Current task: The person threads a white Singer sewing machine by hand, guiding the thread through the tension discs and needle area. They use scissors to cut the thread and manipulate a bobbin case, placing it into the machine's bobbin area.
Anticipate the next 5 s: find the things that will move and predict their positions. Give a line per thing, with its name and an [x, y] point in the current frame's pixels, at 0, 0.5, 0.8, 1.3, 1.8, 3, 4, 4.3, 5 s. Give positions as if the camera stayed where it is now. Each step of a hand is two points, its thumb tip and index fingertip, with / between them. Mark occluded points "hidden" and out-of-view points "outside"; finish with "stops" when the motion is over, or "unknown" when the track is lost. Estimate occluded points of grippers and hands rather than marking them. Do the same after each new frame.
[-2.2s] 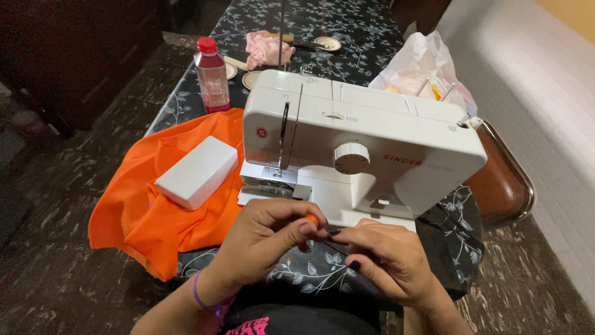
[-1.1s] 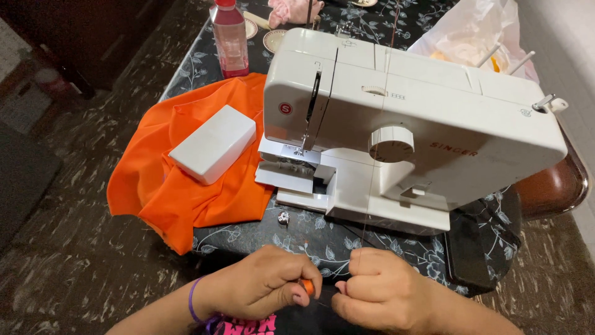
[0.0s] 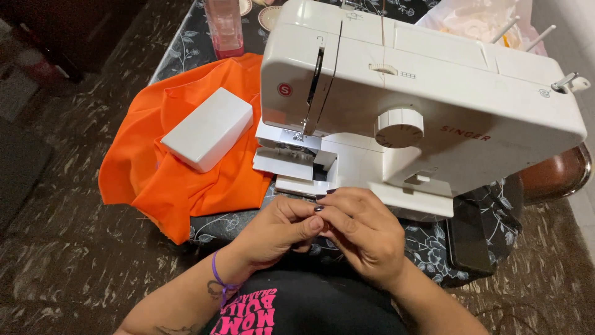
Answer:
orange thread bobbin: [318, 210] [362, 221] [355, 218] [329, 218] hidden hidden hidden hidden hidden
metal bobbin case: [283, 203] [284, 201] [284, 200] [318, 213] [321, 207] [323, 215] [322, 219] [326, 212] [322, 212]
left hand: [320, 222]/[329, 233] [286, 212]/[290, 195] [289, 206]/[290, 192] [319, 223]/[319, 205] [324, 222]/[319, 199] [322, 212]/[325, 205] [324, 221]/[318, 217] [318, 206]/[323, 209] [324, 223]/[317, 203]
right hand: [324, 229]/[320, 212] [364, 229]/[349, 217] [355, 228]/[348, 206] [327, 230]/[322, 202] [334, 217]/[329, 186] [344, 228]/[340, 218] [368, 230]/[353, 230] [339, 248]/[326, 236] [353, 245]/[335, 241]

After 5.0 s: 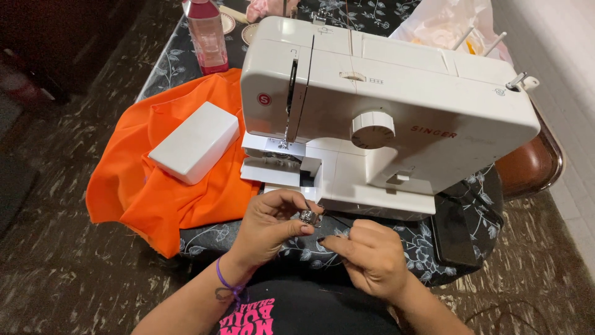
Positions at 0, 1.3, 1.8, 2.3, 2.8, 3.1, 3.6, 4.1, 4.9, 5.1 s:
metal bobbin case: [310, 218] [309, 217] [309, 205] [310, 205] [307, 201] [306, 198] [303, 196] [283, 177] [280, 158] [280, 156]
left hand: [313, 229]/[305, 209] [314, 219]/[308, 213] [304, 207]/[304, 208] [309, 208]/[303, 206] [308, 204]/[302, 201] [302, 203]/[305, 202] [302, 206]/[303, 201] [287, 187]/[285, 188] [279, 158]/[275, 165] [277, 156]/[273, 165]
right hand: [341, 248]/[324, 245] [319, 218]/[311, 187] [320, 208]/[315, 197] [319, 209]/[315, 198] [316, 206]/[314, 197] [313, 203]/[311, 194] [309, 199]/[308, 192] [336, 208]/[335, 184] [350, 213]/[349, 196] [356, 210]/[357, 195]

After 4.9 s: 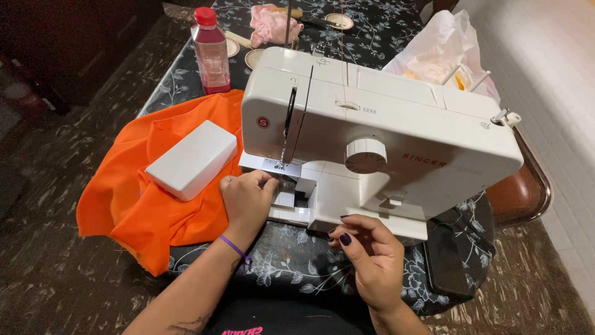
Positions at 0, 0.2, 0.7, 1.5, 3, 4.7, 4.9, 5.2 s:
thin orange upper thread: [345, 82] [345, 82] [345, 82] [338, 131] [315, 46] [289, 163] [262, 163] [287, 120]
left hand: [276, 179]/[271, 185] [273, 177]/[269, 186] [277, 181]/[269, 184] [254, 189]/[256, 192] [294, 38]/[281, 63] [289, 176]/[290, 174] [243, 157]/[250, 164] [276, 106]/[272, 126]
right hand: [345, 238]/[344, 220] [351, 235]/[352, 220] [533, 212]/[555, 209] [323, 189]/[311, 184] [357, 52]/[333, 55] [545, 213]/[552, 186] [587, 162]/[587, 142] [509, 133]/[485, 149]

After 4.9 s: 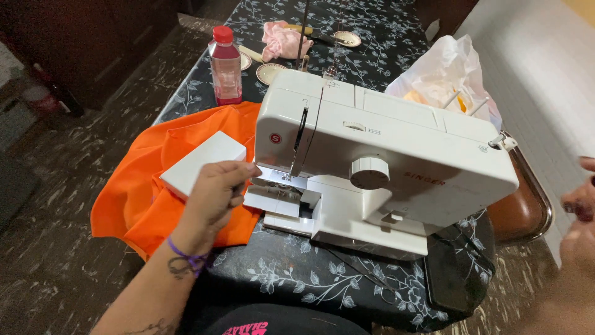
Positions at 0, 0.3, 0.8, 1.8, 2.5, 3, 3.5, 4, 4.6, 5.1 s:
thin orange upper thread: [270, 173] [297, 136] [297, 88] [325, 55] [256, 49] [205, 45] [294, 252] [288, 176] [293, 192] [286, 224]
left hand: [253, 167]/[259, 174] [289, 124]/[284, 141] [286, 65]/[287, 80] [345, 3]/[317, 26] unknown
right hand: [582, 185]/[582, 166] [507, 154]/[485, 168] [494, 186]/[501, 156] [494, 191]/[499, 167] [494, 197]/[509, 166] [528, 218]/[558, 191] [322, 263]/[320, 233] [319, 192]/[324, 184] [313, 180]/[325, 194] [289, 211]/[279, 196]

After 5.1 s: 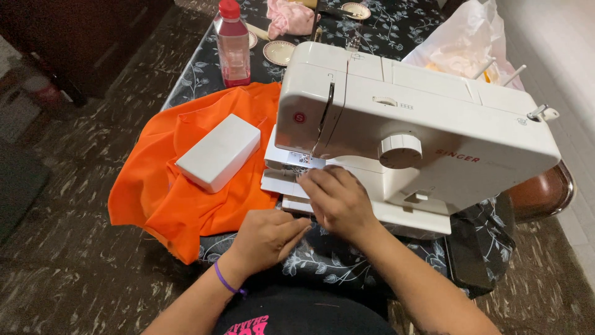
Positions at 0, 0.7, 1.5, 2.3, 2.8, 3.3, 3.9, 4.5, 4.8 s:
metal scissors: [384, 252] [384, 252] [384, 252] [384, 252] [390, 260] [342, 268] [368, 267] [374, 258] [377, 259]
thin orange upper thread: [307, 205] [306, 226] [328, 249] [299, 201] [296, 198] [298, 199] [284, 194] hidden hidden
left hand: [305, 227]/[306, 225] [278, 214]/[282, 213] [329, 253]/[341, 240] [292, 209]/[295, 206] [291, 207]/[292, 206] [294, 208]/[294, 203] [278, 198]/[278, 199] [301, 173]/[287, 182] [303, 174]/[291, 187]
right hand: [310, 191]/[298, 176] [341, 244]/[335, 242] [338, 256]/[332, 254] [419, 285]/[399, 263] [419, 298]/[402, 268] [372, 307]/[336, 308] [366, 316]/[368, 298] [400, 278]/[392, 267] [391, 282]/[391, 266]

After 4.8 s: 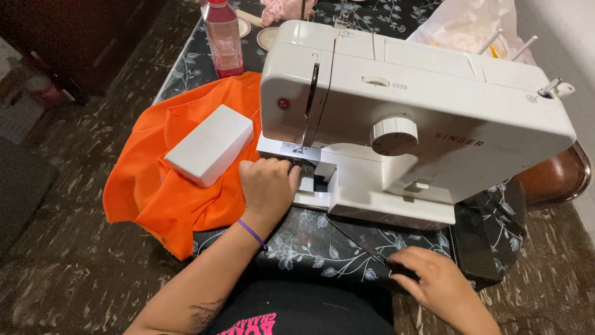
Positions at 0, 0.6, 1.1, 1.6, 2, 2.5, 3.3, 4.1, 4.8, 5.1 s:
left hand: [297, 168]/[285, 182] [298, 168]/[282, 180] [291, 167]/[284, 179] [289, 165]/[282, 177] [289, 165]/[281, 177] [291, 166]/[282, 175] [284, 167]/[283, 179] [292, 165]/[286, 176] stops
right hand: [391, 278]/[391, 261] [391, 284]/[390, 264] [398, 293]/[395, 274] [403, 297]/[399, 279] [411, 296]/[408, 278] [403, 292]/[399, 275] [403, 295]/[399, 277] [398, 288]/[393, 271] [401, 291]/[399, 274] [404, 293]/[402, 275]

